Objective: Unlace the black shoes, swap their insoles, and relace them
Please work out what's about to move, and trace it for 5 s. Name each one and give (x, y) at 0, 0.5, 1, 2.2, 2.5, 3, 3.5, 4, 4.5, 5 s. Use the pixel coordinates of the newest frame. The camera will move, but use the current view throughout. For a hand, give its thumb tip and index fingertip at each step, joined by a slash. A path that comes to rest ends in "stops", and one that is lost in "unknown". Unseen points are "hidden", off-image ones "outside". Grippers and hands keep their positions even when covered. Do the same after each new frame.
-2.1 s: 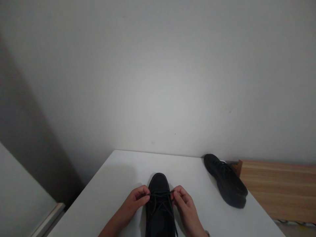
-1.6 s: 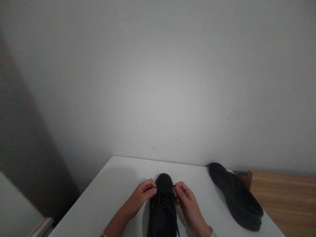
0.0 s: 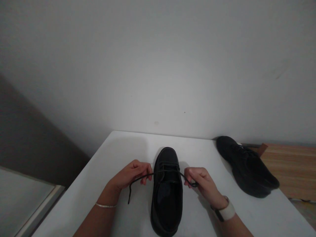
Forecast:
left hand: (149, 166)/(145, 183) (161, 168)/(160, 168) (159, 166)/(158, 166) (161, 168)/(158, 167) (160, 169)/(157, 168) (157, 162)/(156, 165) (154, 162)/(151, 158) (157, 167)/(156, 163) (151, 162)/(150, 156) (138, 157)/(140, 151)
right hand: (189, 169)/(189, 185) (179, 168)/(179, 169) (181, 167)/(180, 168) (181, 169)/(181, 172) (183, 166)/(182, 169) (191, 163)/(190, 167) (189, 165)/(192, 163) (182, 172)/(181, 167) (187, 168)/(189, 169) (202, 161)/(201, 163)

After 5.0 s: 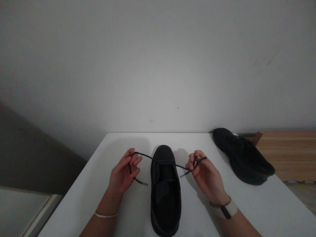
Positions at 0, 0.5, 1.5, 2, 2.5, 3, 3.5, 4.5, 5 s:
black shoelace: (164, 163) (164, 162) (165, 163) (165, 162) (165, 162) (166, 161) (165, 161) (164, 159) (164, 154)
left hand: (132, 158)/(135, 152) (143, 153)/(146, 152) (154, 162)/(155, 164) (156, 164)/(156, 165) (154, 164)/(154, 166) (156, 164)/(156, 161) (153, 160)/(152, 161) (137, 150)/(140, 154) (142, 154)/(141, 154)
right hand: (198, 156)/(197, 158) (211, 152)/(199, 165) (176, 165)/(175, 164) (177, 162)/(176, 165) (177, 162)/(175, 161) (180, 160)/(179, 160) (179, 160)/(177, 161) (183, 158)/(181, 153) (188, 155)/(186, 157)

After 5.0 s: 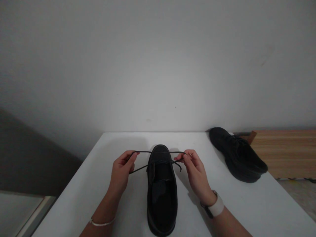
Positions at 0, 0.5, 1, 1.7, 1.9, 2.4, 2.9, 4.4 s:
black shoelace: (160, 153) (160, 154) (160, 155) (160, 155) (160, 153) (161, 168) (105, 186) (76, 205)
left hand: (138, 154)/(138, 154) (126, 147)/(137, 154) (129, 152)/(131, 158) (142, 161)/(140, 164) (132, 154)/(133, 156) (150, 174)/(153, 177) (101, 178)/(104, 181) (160, 157)/(158, 163)
right hand: (184, 154)/(182, 156) (192, 152)/(191, 150) (196, 151)/(197, 150) (179, 158)/(182, 164) (190, 153)/(189, 157) (174, 167)/(172, 168) (153, 203)/(146, 183) (163, 192)/(161, 198)

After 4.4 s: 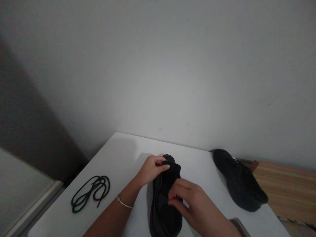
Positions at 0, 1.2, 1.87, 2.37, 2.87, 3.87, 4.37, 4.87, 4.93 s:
black leather shoe: (164, 196) (166, 195) (166, 194) (164, 200) (167, 194) (171, 184) (144, 165) (114, 144) (109, 144)
gray insole: hidden hidden hidden (172, 187) (142, 190) (83, 196) stops
right hand: (172, 198)/(170, 203) (166, 212)/(162, 220) (168, 210)/(163, 216) (174, 188)/(172, 193) unknown

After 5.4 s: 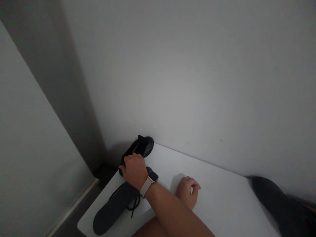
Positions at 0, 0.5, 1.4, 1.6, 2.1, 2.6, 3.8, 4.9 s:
black leather shoe: (280, 209) (280, 209) (226, 226) (217, 213) (218, 208) (221, 209) (218, 212) (218, 212)
black shoelace: (297, 208) (297, 208) (225, 208) (217, 199) (223, 194) (227, 194) (232, 195) (233, 191)
left hand: (198, 186)/(199, 190) (202, 185)/(200, 183) (210, 192)/(211, 190) (210, 200)/(213, 195) (206, 200)/(214, 199) (205, 200)/(215, 200) (208, 199)/(217, 200) (215, 196)/(210, 207)
right hand: (119, 167)/(125, 165) (228, 187)/(228, 176) outside (200, 233)/(199, 233) (237, 195)/(229, 192) (235, 203)/(229, 198) (231, 204)/(231, 205) (229, 203)/(226, 198)

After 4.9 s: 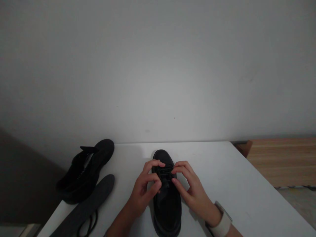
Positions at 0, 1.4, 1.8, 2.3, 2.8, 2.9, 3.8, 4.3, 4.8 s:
left hand: (159, 181)/(159, 192) (157, 173)/(156, 176) (158, 175)/(155, 180) (157, 174)/(156, 177) (158, 175)/(155, 178) (157, 175)/(154, 177) (156, 173)/(156, 173) (155, 171)/(155, 172) (157, 173)/(154, 171)
right hand: (176, 179)/(173, 176) (177, 174)/(176, 178) (179, 171)/(177, 171) (179, 172)/(178, 167) (180, 171)/(179, 167) (181, 171)/(181, 168) (173, 173)/(173, 173) (175, 171)/(176, 176) (177, 171)/(179, 172)

